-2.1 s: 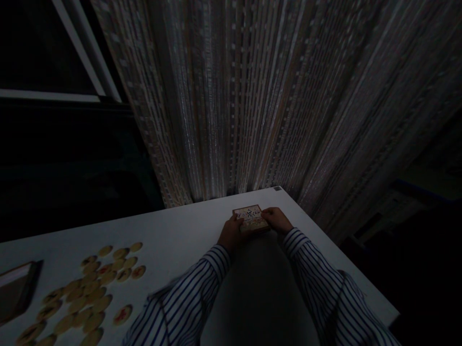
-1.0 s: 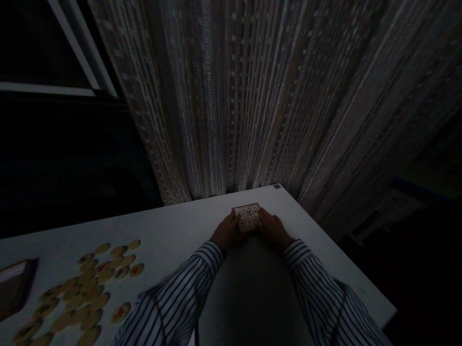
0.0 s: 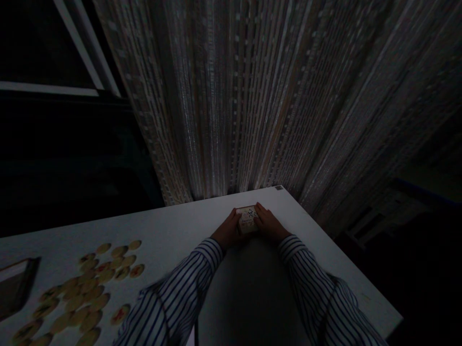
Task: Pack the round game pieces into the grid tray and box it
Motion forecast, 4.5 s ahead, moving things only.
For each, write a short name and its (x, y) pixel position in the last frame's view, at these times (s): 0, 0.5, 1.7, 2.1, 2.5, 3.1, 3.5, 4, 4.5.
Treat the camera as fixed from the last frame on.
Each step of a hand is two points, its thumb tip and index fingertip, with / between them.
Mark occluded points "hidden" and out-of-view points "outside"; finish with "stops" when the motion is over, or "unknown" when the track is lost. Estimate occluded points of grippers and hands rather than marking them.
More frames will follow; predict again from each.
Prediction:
left hand: (248, 238)/(244, 214) (249, 237)/(245, 212) (248, 241)/(248, 225) (242, 240)/(249, 227) (243, 240)/(249, 227) (247, 237)/(250, 228) (246, 238)/(249, 228) (250, 234)/(247, 222) (245, 223)/(242, 211)
right hand: (255, 218)/(254, 207) (255, 217)/(254, 206) (261, 236)/(258, 216) (262, 236)/(258, 217) (262, 236)/(258, 217) (262, 235)/(257, 218) (264, 235)/(258, 219) (260, 229)/(258, 212) (253, 218)/(250, 207)

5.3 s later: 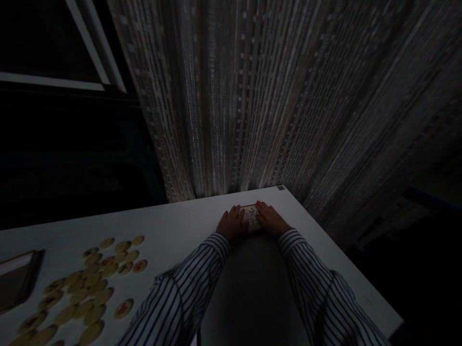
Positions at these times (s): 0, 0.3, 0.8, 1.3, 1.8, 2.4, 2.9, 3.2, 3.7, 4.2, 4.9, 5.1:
left hand: (246, 223)/(245, 211) (251, 224)/(250, 212) (247, 235)/(243, 214) (244, 237)/(247, 224) (243, 237)/(248, 223) (244, 240)/(246, 222) (232, 239)/(229, 227) (221, 241)/(219, 231) (201, 251)/(203, 239) (178, 266)/(182, 253) (138, 289)/(149, 271) (124, 294)/(137, 276)
right hand: (257, 216)/(254, 205) (257, 216)/(255, 205) (261, 217)/(259, 203) (268, 234)/(262, 217) (267, 233)/(261, 217) (268, 235)/(264, 216) (259, 234)/(258, 216) (250, 238)/(250, 218) (232, 246)/(230, 226) (211, 256)/(209, 236) (173, 266)/(175, 245) (163, 269)/(166, 247)

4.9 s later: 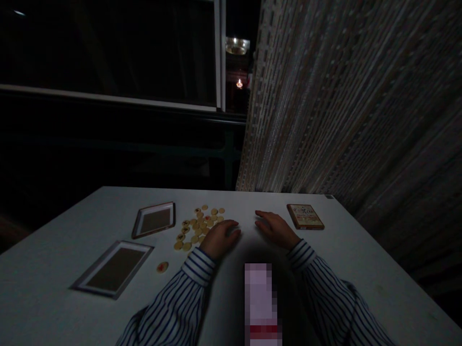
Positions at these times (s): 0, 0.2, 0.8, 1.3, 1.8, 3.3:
left hand: (239, 231)/(239, 224) (233, 230)/(233, 225) (215, 234)/(216, 228) (198, 242)/(201, 235) (176, 247)/(178, 239) (70, 295)/(63, 289)
right hand: (257, 224)/(254, 213) (251, 224)/(249, 213) (234, 224)/(232, 214) (222, 228)/(220, 220) (205, 236)/(204, 231) (158, 252)/(160, 248)

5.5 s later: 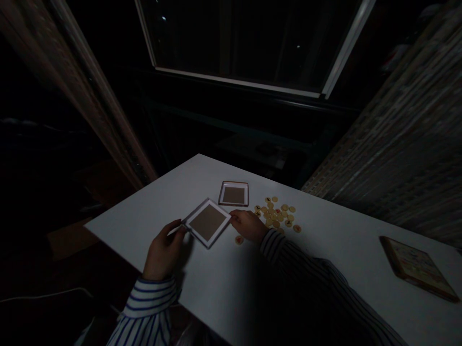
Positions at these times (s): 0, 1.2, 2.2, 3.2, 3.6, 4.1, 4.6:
white tray with brown base: (207, 222) (227, 219) (250, 215) (271, 213) (278, 214) (293, 215) (307, 219)
right hand: (232, 219)/(229, 223) (251, 219)/(245, 219) (273, 221)/(269, 217) (295, 226)/(291, 220) (304, 228)/(298, 221) (320, 232)/(313, 224) (335, 241)/(327, 232)

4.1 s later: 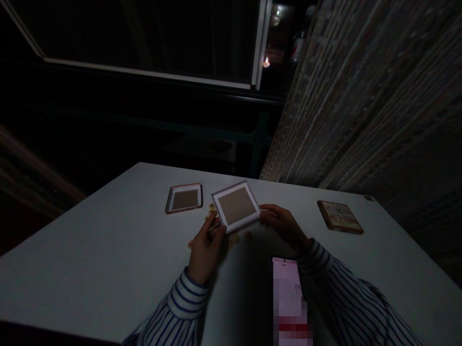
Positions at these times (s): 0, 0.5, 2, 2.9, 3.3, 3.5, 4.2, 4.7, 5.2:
white tray with brown base: (237, 207) (250, 207) (276, 213) (282, 222) (283, 225) stops
left hand: (225, 226)/(215, 212) (241, 228)/(230, 212) (261, 232)/(260, 219) (269, 241)/(268, 226) (268, 241)/(271, 229) (268, 242)/(272, 231) (271, 261)/(271, 250) (276, 274)/(278, 258) (274, 277)/(275, 262)
right hand: (261, 215)/(259, 209) (274, 219)/(270, 213) (299, 229)/(294, 219) (300, 235)/(295, 228) (301, 239)/(295, 230) (302, 241)/(296, 232) (303, 284)/(292, 268) (308, 289)/(302, 273) (314, 298)/(302, 284)

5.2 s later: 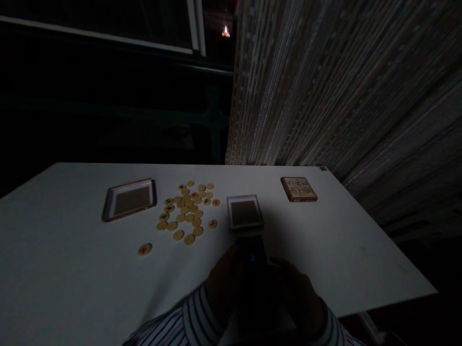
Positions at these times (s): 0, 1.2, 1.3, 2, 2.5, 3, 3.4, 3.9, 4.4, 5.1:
left hand: (238, 262)/(241, 246) (238, 259)/(241, 245) (239, 258)/(244, 245) (238, 258)/(244, 244) (231, 253)/(234, 241) (229, 238)/(232, 226) (234, 227)/(238, 218) (235, 227)/(236, 217) stops
right hand: (274, 270)/(266, 260) (273, 270)/(266, 258) (273, 269)/(265, 259) (269, 263)/(265, 249) (269, 263)/(265, 249) (272, 249)/(268, 235) (270, 228)/(268, 213) (265, 224)/(259, 217) (265, 225)/(261, 222) (267, 222)/(260, 217)

